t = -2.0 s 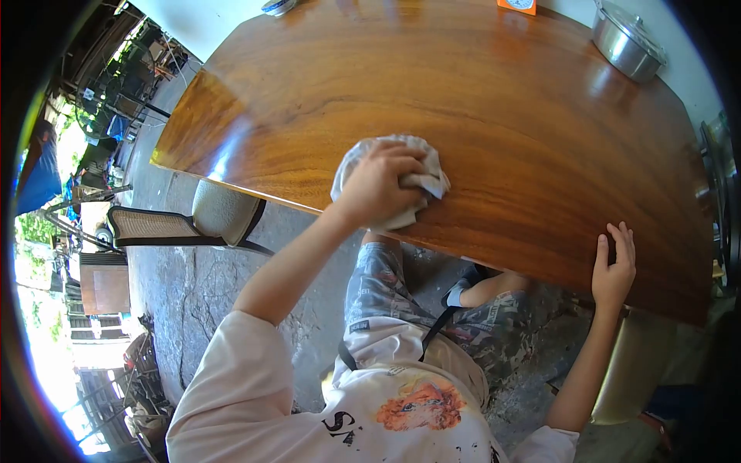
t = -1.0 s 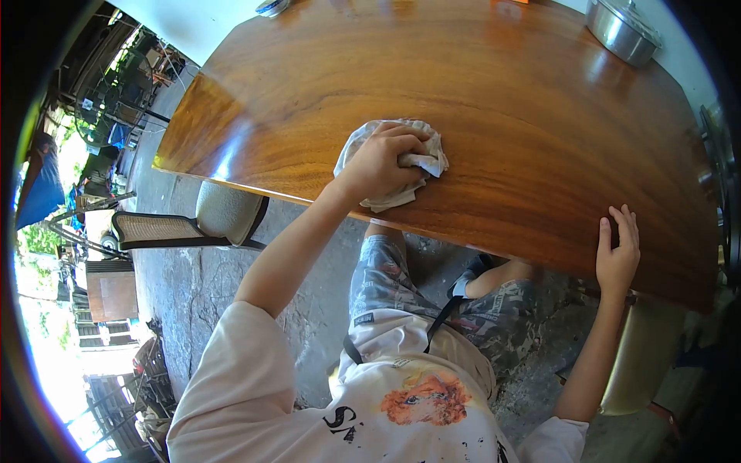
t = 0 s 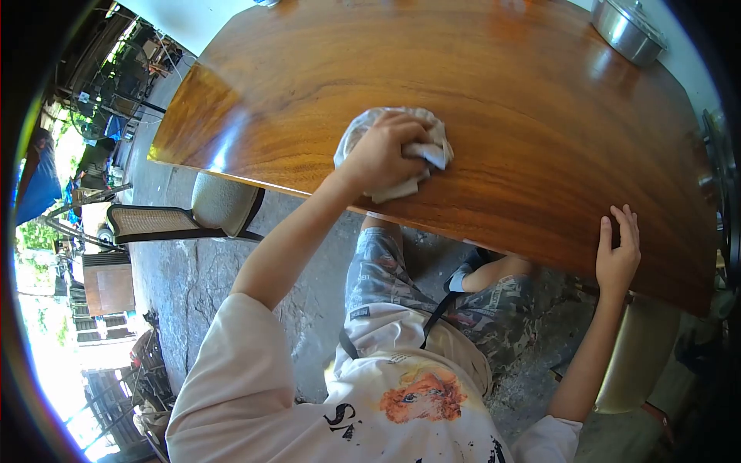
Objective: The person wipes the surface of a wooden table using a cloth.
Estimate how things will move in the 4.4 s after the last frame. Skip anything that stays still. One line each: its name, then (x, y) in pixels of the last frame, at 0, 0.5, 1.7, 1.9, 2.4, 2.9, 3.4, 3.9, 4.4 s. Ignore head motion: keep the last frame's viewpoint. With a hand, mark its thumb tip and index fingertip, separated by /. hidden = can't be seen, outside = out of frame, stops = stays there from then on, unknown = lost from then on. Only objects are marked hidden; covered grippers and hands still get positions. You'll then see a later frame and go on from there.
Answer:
white cleaning cloth: (395, 152) (390, 131) (404, 149) (401, 144) (396, 138) (385, 184) (380, 188) (321, 144) (344, 140)
left hand: (421, 163)/(424, 138) (422, 147)/(425, 122) (432, 155)/(434, 126) (430, 156)/(434, 127) (426, 152)/(431, 129) (405, 203)/(417, 178) (402, 207)/(410, 182) (348, 144)/(342, 122) (374, 150)/(374, 126)

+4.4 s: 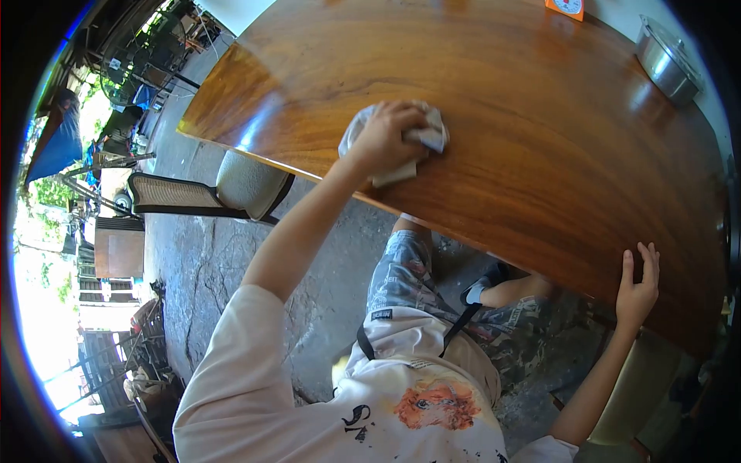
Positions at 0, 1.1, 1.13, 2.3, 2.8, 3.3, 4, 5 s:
white cleaning cloth: (395, 140) (408, 139) (405, 132) (418, 139) (415, 134) (413, 128) (419, 143) (447, 163)
left hand: (424, 155)/(427, 130) (430, 155)/(436, 128) (428, 149)/(433, 122) (429, 151)/(437, 119) (429, 149)/(436, 117) (433, 147)/(438, 118) (434, 157)/(442, 129) (446, 186)/(466, 158)

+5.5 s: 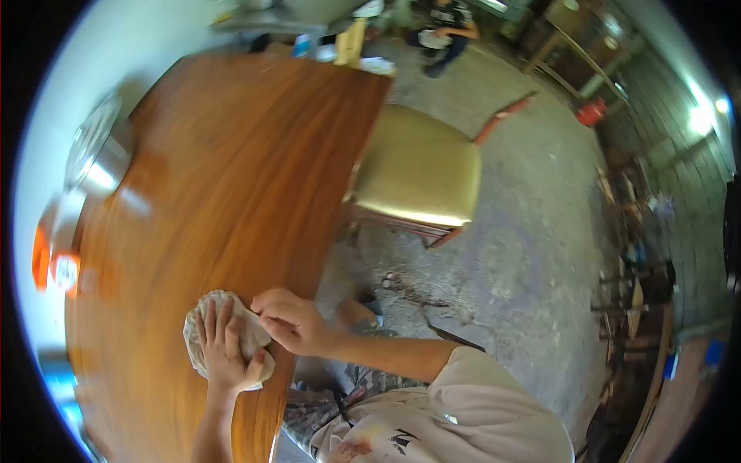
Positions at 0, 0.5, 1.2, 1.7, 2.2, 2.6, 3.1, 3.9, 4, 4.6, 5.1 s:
white cleaning cloth: (227, 338) (290, 156) (291, 139) hidden hidden hidden hidden hidden hidden hidden hidden
left hand: (266, 350)/(240, 322) (315, 155)/(291, 132) (310, 134)/(293, 121) (473, 162)/(460, 159) (558, 177)/(549, 178) (597, 212)/(585, 211) (602, 192)/(597, 194) (613, 196)/(609, 196) (623, 196)/(618, 196) (627, 197)/(621, 197) (619, 193)/(615, 193)
right hand: (266, 324)/(266, 316) (480, 360)/(480, 363) (516, 339)/(509, 344) (602, 270)/(598, 274) (569, 314)/(562, 319) (604, 308)/(599, 311) (615, 275)/(612, 277) (628, 262)/(626, 264) (633, 261)/(630, 262) (629, 262)/(627, 263) (638, 246)/(634, 249)

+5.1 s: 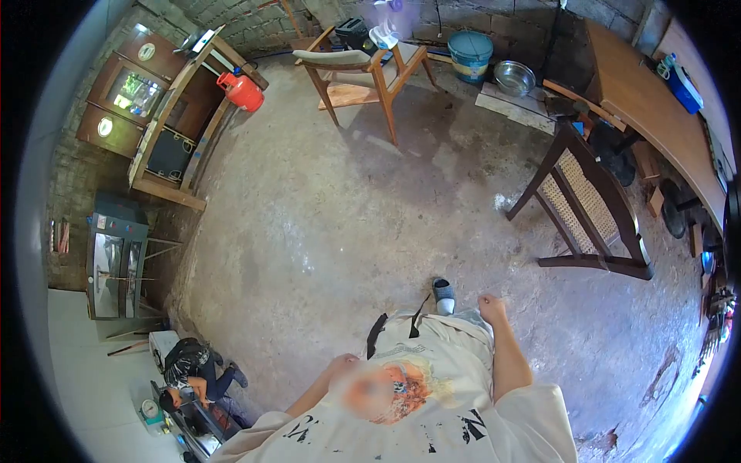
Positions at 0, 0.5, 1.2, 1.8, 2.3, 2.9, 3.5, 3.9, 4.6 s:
left hand: (358, 362)/(358, 359) (356, 365)/(358, 365) (327, 405)/(331, 405) (392, 428)/(398, 427) (444, 435)/(449, 430) outside outside outside outside
right hand: (481, 298)/(482, 299) (489, 336)/(490, 340) (380, 335)/(389, 330) (372, 296)/(377, 294) (336, 372)/(339, 367) (331, 447)/(333, 441) outside outside outside

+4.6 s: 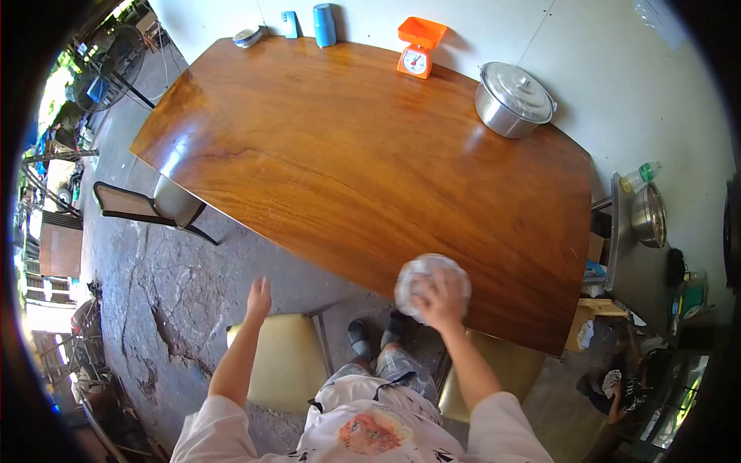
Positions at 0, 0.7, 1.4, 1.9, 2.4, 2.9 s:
white cleaning cloth: (432, 288) (441, 145) (403, 100) (389, 97) (236, 181) (206, 179)
left hand: (266, 279)/(257, 275) (269, 190)/(245, 191) (271, 197)/(252, 188) (281, 192)/(273, 173) (209, 208)/(210, 212) (184, 186)/(180, 198)
right hand: (419, 295)/(422, 277) (426, 145)/(435, 133) (385, 98)/(397, 89) (364, 99)/(374, 87) (223, 192)/(223, 180) (204, 190)/(198, 184)

